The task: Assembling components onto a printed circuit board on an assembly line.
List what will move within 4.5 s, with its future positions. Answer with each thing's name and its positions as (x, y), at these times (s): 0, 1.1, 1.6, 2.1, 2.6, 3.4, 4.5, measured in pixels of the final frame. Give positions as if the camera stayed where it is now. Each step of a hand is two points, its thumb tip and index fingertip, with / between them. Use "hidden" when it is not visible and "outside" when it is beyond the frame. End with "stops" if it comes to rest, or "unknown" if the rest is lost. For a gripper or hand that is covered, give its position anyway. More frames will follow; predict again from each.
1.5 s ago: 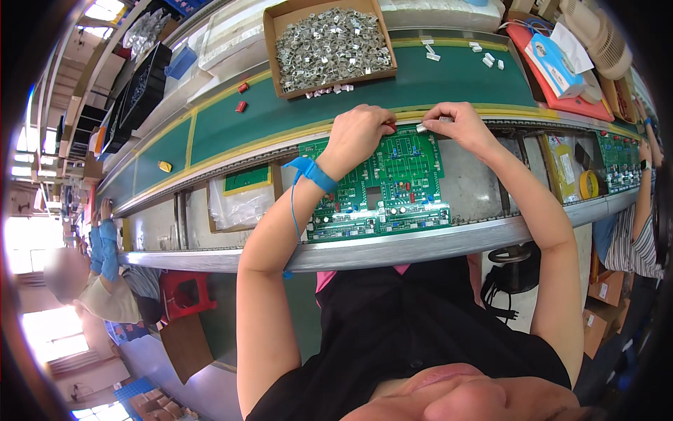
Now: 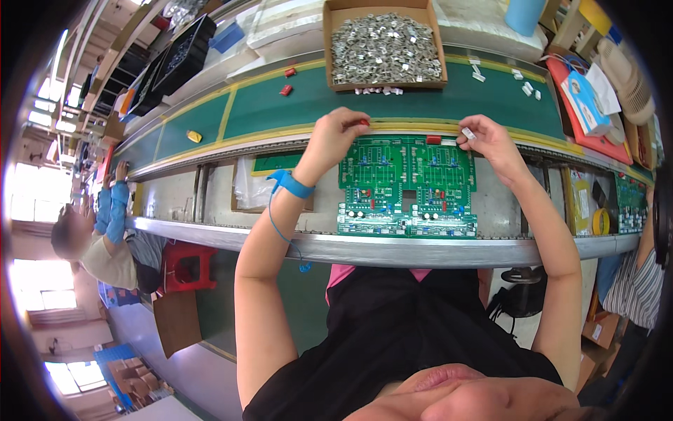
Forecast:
red capacitor: (363, 123) (369, 138) (363, 138) stops
long white connector: (468, 134) (457, 147) (386, 137) (377, 141) stops
left hand: (364, 127)/(366, 118) (374, 142)/(375, 135) (347, 118)/(348, 113) (349, 109)/(350, 102) (372, 98)/(368, 96) (362, 96)/(364, 96) (364, 99)/(366, 99)
right hand: (467, 141)/(459, 127) (461, 149)/(455, 140) (397, 139)/(390, 131) (388, 139)/(385, 134) (413, 141)/(412, 136) (526, 91)/(524, 84) (502, 142)/(499, 139)

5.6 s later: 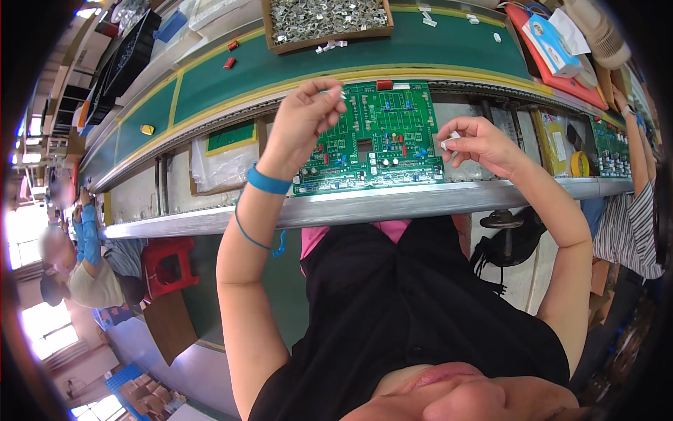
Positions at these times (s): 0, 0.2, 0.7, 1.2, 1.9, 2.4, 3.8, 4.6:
white rectangular component: (445, 144) (447, 145) (451, 142) (449, 151) (438, 160) (441, 152) (432, 159) (430, 160)
small white connector: (343, 95) (388, 123) (418, 149) (417, 149) (417, 149) (417, 149) (417, 149) hidden
small white connector: hidden hidden hidden hidden hidden (342, 159) (327, 135) (337, 154)
left hand: (335, 89)/(344, 86) (385, 122)/(387, 118) (416, 149)/(413, 145) (413, 137)/(412, 130) (367, 128)/(374, 131) (339, 162)/(344, 152) (324, 139)/(321, 130) (335, 156)/(336, 148)
right hand: (446, 145)/(440, 140) (450, 146)/(441, 138) (452, 139)/(444, 137) (451, 147)/(450, 147) (444, 163)/(437, 156) (443, 157)/(439, 149) (434, 160)/(431, 155) (450, 152)/(441, 137)

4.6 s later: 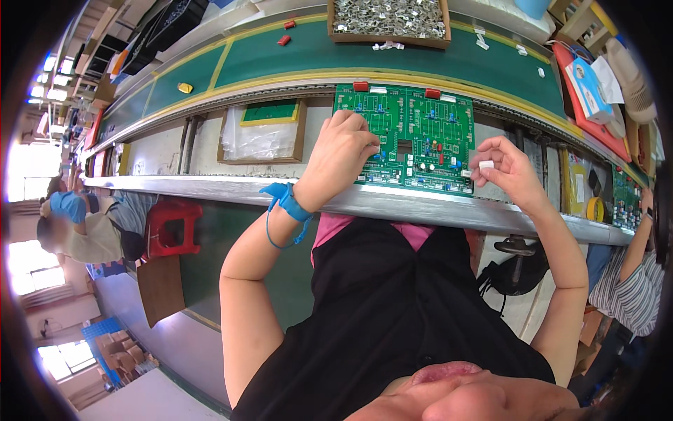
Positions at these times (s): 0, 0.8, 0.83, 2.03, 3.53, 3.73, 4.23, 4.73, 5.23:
white rectangular component: (486, 165) (452, 165) (446, 166) (398, 159) (394, 165) stops
left hand: (374, 151)/(376, 144) (380, 144)/(379, 140) (378, 142)/(378, 137) (333, 147)/(335, 132) (273, 71)/(278, 57) (273, 51)/(280, 29) (301, 36)/(299, 24) (388, 17)/(398, 9) (395, 17)/(398, 13)
right hand: (483, 170)/(477, 155) (456, 172)/(447, 162) (452, 172)/(443, 162) (405, 163)/(398, 153) (454, 147)/(447, 137) (461, 126)/(454, 116) (438, 40)/(433, 33) (429, 17)/(424, 10) (426, 17)/(426, 9)

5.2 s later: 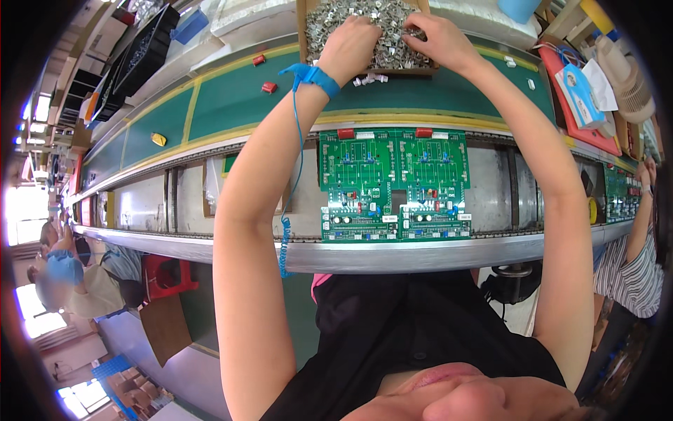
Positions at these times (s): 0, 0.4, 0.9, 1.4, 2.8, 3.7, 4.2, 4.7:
small square metal component: hidden (356, 15) (372, 18) (364, 33) (376, 187) stops
small square metal component: hidden (412, 20) (405, 26) (402, 26) (454, 162) (451, 188) stops
small metal component: hidden hidden hidden hidden hidden (378, 175) (378, 175) (386, 201)
left hand: (373, 40)/(377, 34) (351, 17)/(354, 7) (356, 19)/(362, 18) (358, 34)/(368, 35) (375, 194)/(377, 184) (370, 186)/(371, 178) (370, 184)/(372, 172) (379, 208)/(385, 199)
right hand: (408, 36)/(407, 27) (418, 19)/(409, 22) (407, 24)/(406, 27) (404, 24)/(404, 29) (456, 161)/(455, 161) (457, 194)/(458, 186) (456, 190)/(454, 179) (474, 181)/(465, 174)

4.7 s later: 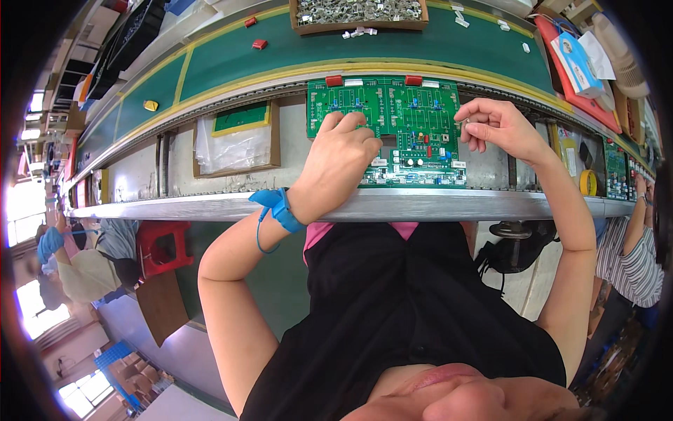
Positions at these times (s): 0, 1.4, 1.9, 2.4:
green circuit board: (387, 129) (387, 129) (440, 132) (494, 138)
small metal component: (462, 123) (454, 155) (504, 160) (504, 160)
left hand: (368, 156)/(375, 146) (304, 125)/(303, 110) (368, 122)/(372, 97) (373, 97)/(380, 105)
right hand: (467, 128)/(458, 122) (460, 160)/(458, 152) (432, 213)/(420, 196) (418, 211)/(426, 179)

